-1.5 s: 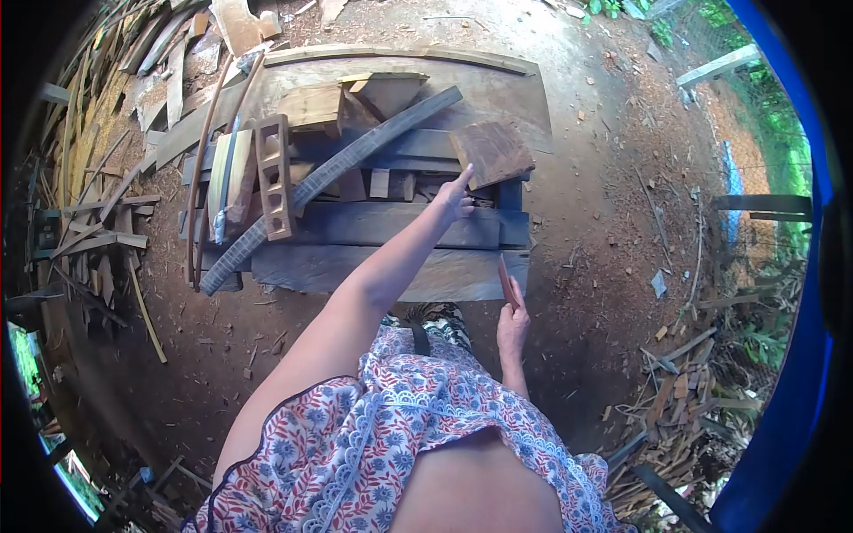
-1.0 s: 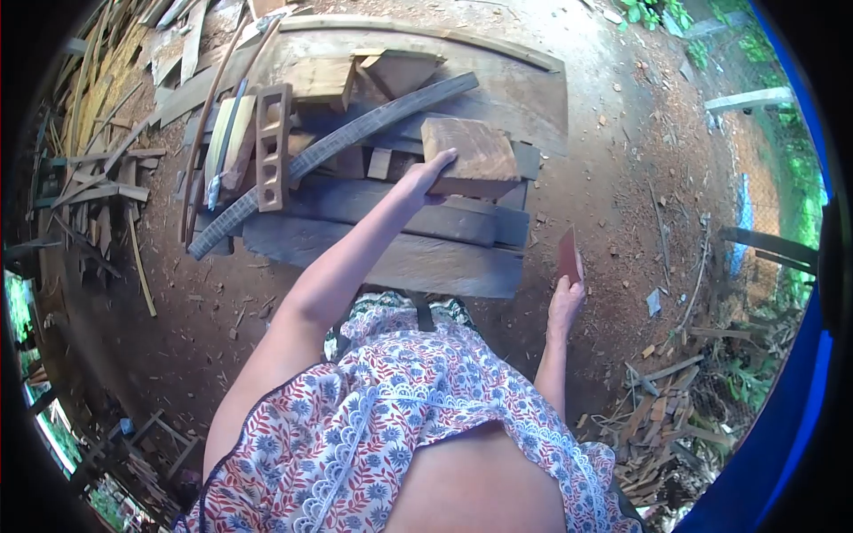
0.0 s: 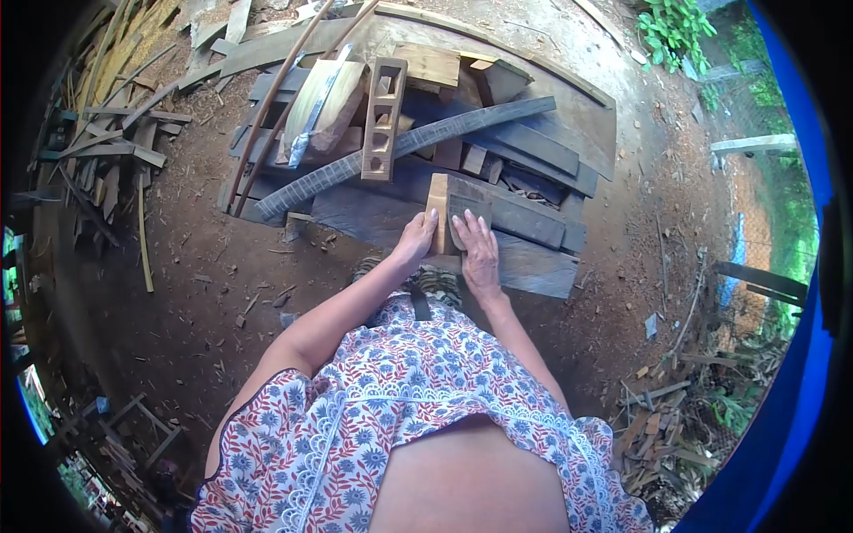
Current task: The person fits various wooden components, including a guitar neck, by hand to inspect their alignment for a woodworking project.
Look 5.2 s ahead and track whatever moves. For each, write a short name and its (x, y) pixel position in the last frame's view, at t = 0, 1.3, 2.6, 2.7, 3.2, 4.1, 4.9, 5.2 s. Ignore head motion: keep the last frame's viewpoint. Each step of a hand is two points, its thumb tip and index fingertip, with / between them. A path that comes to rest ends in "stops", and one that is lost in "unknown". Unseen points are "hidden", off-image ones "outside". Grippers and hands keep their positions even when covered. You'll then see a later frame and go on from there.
large square wooden block: (441, 213) (456, 213) (455, 234) (454, 236) (468, 236) (457, 212) (460, 197) (447, 200)
sandpaper sheet: (469, 220) (461, 254) (484, 218) (489, 222) (486, 223) (485, 236) (484, 213) (476, 210)
left hand: (432, 208)/(439, 220) (428, 211)/(433, 222) (453, 260)/(437, 214) (448, 269)/(432, 223) (473, 252)/(463, 216) (440, 196)/(439, 211) (450, 180)/(455, 192) (437, 188)/(444, 195)
right hand: (471, 247)/(456, 217) (471, 280)/(447, 263) (487, 244)/(470, 217) (493, 247)/(475, 218) (491, 249)/(469, 225) (495, 262)/(485, 233) (504, 244)/(493, 209) (486, 237)/(471, 207)

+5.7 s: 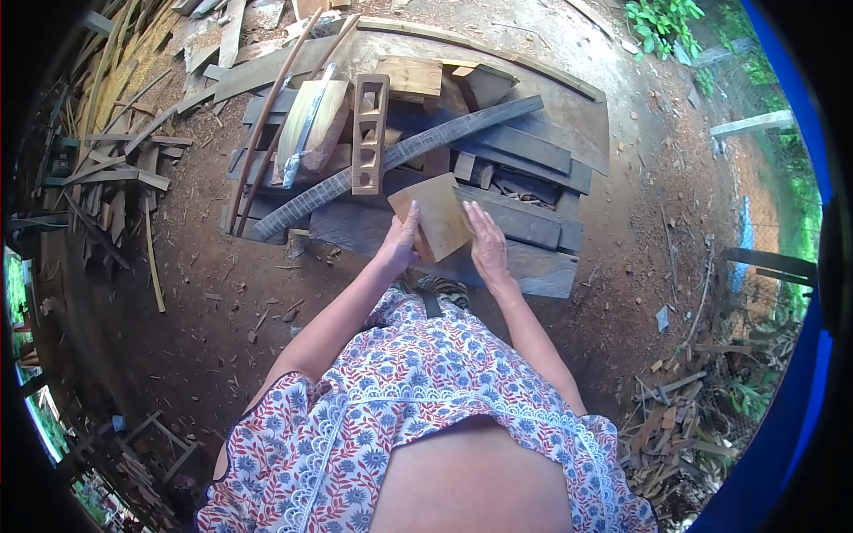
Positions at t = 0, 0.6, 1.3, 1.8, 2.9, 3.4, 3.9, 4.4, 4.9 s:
large square wooden block: (432, 217) (420, 224) (446, 226) (422, 234) (420, 217) (434, 232) (428, 243) (445, 224) (449, 231)
sandpaper sheet: (464, 211) (431, 191) (488, 200) (474, 231) (452, 216) (487, 229) (445, 199) (430, 235) (510, 253)
left hand: (416, 200)/(413, 207) (416, 205)/(412, 204) (432, 244)/(417, 220) (410, 238)/(399, 221) (395, 221)/(420, 227) (415, 231)/(422, 238) (420, 234)/(423, 240) (387, 214)/(437, 222) (404, 208)/(426, 228)
right hand: (479, 232)/(466, 203) (454, 214)/(428, 188) (506, 214)/(489, 195) (476, 244)/(467, 237) (470, 237)/(444, 214) (503, 245)/(481, 218) (460, 221)/(442, 195) (438, 261)/(421, 239) (524, 274)/(503, 252)

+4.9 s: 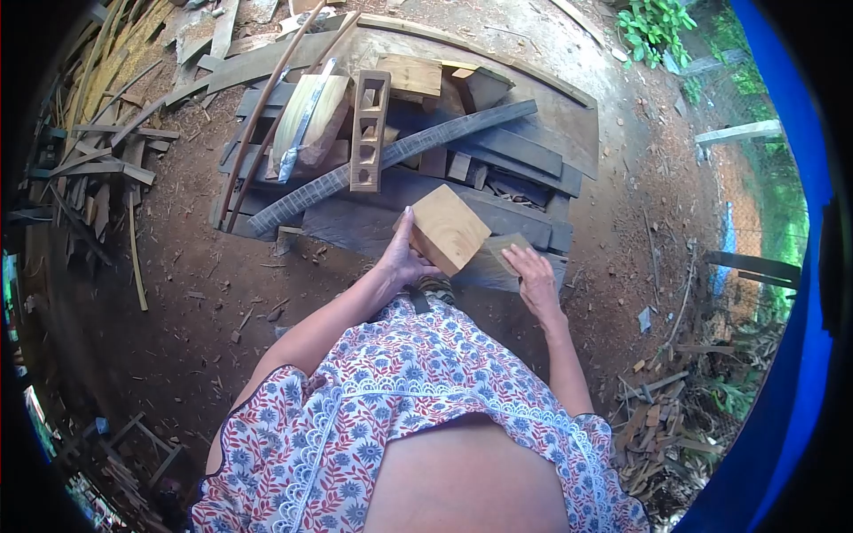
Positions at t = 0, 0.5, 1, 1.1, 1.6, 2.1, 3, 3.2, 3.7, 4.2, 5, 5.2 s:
large square wooden block: (448, 229) (441, 227) (438, 213) (436, 220) (441, 209) (450, 200) (440, 205) (432, 204) (451, 225) (452, 227) (461, 230) (471, 234)
sandpaper sheet: (508, 252) (497, 238) (472, 203) (445, 210) (481, 209) (476, 226) (445, 203) (478, 207) (498, 232) (463, 221) (498, 200) (528, 203)
left hand: (406, 205)/(424, 226) (396, 206)/(414, 226) (436, 237)/(415, 208) (439, 242)/(421, 209) (440, 241)/(407, 206) (431, 205)/(436, 163) (433, 220)/(411, 172) (428, 224)/(421, 183) (433, 213)/(426, 225) (413, 211)/(421, 225) (436, 221)/(427, 227) (430, 228)/(439, 233)
right hand: (521, 272)/(501, 251) (511, 259)/(499, 230) (488, 233)/(469, 202) (465, 236)/(437, 214) (487, 228)/(484, 196) (483, 234)/(468, 205) (463, 229)/(440, 206) (485, 234)/(464, 212) (512, 256)/(503, 226) (491, 239)/(463, 231) (519, 211)/(498, 191) (550, 227)/(538, 204)

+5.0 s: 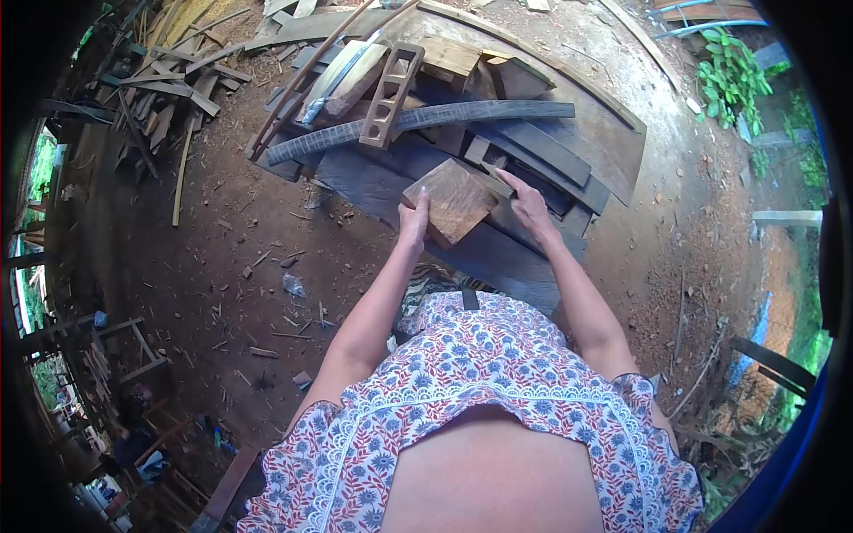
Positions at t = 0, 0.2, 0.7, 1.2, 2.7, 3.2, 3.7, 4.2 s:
large square wooden block: (450, 201) (461, 209) (474, 246) (474, 219) (534, 214) (524, 213) stops
sandpaper sheet: (494, 180) (521, 185) (524, 223) (556, 219) (591, 270) (582, 309) (532, 258) (454, 175)
small wooden block: (476, 149) (476, 149) (476, 149) (476, 149) (476, 149) (477, 147) (477, 159) (411, 181)
left hand: (425, 185)/(424, 196) (420, 192)/(434, 204) (449, 215)/(480, 223) (438, 214)/(463, 219) (522, 192)/(494, 192) (483, 159)/(464, 149) (460, 146)/(478, 162) (392, 151)/(419, 167)
right hand: (516, 198)/(497, 170) (542, 219)/(531, 188) (538, 247)/(525, 225) (569, 248)/(562, 215) (594, 285)/(601, 257) (575, 327)/(588, 303) (528, 286)/(540, 250) (468, 203)/(449, 163)

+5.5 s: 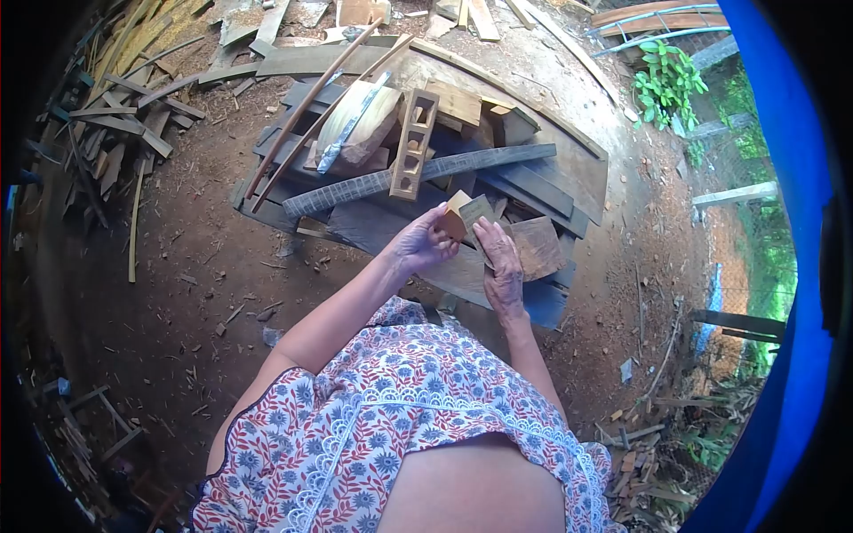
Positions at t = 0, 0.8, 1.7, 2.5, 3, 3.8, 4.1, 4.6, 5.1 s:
sandpaper sheet: (478, 220) (481, 222) (484, 212) (575, 263) (553, 234) stops
small wooden block: (456, 216) (453, 224) (448, 222) (559, 228) (536, 232) stops
wooden bar with four holes: (414, 144) (414, 144) (414, 144) (414, 144) (414, 144) (434, 207) (424, 205) stops
long dark guitar fretboard: (422, 171) (422, 171) (422, 171) (422, 171) (422, 171) (422, 171) (422, 171) (432, 180) (477, 192)
left hand: (438, 204)/(456, 209) (454, 206)/(465, 210) (440, 196)/(456, 203) (563, 228)/(553, 214) (514, 204)/(491, 181) (415, 224)/(425, 191) (386, 190)/(381, 147) (343, 207)/(336, 187) (401, 210)/(393, 184)
right hand: (485, 258)/(477, 225) (489, 251)/(483, 217) (497, 244)/(481, 211) (577, 282)/(589, 260) (556, 258)/(554, 230) (554, 292)/(567, 266) (497, 316)/(514, 294) (477, 310)/(483, 291) (473, 309)/(473, 290)

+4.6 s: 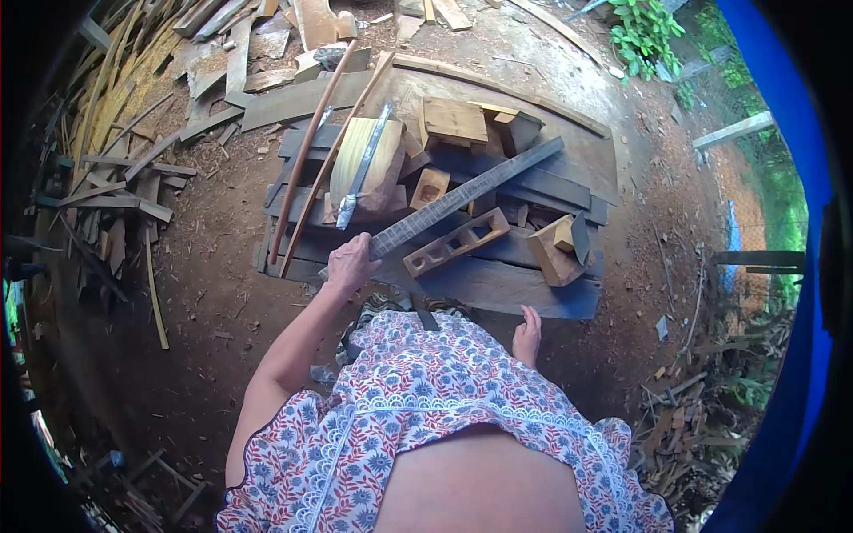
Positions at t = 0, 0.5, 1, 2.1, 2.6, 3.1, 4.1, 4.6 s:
sandpaper sheet: (580, 237) (580, 237) (580, 237) (580, 237) (576, 218) (511, 210) (521, 182) (588, 192)
long dark guitar fretboard: (452, 203) (497, 203) (503, 192) stops
light wooden box: (453, 124) (453, 124) (453, 124) (494, 207) (491, 215) (490, 215) (487, 217) (510, 196)
left hand: (378, 262)/(365, 244) (435, 252)/(422, 227) (398, 170)/(376, 152) (483, 206)/(480, 207) (490, 225)/(489, 227) (468, 225)/(490, 227) (443, 218)/(468, 220) (510, 224)/(504, 217)
right hand: (523, 326)/(525, 307) (519, 326)/(516, 308) (519, 334)/(517, 317) (594, 263)/(614, 241) (585, 248)/(580, 222) (530, 227)/(509, 217) (544, 199)/(530, 182) (600, 231)/(601, 204)

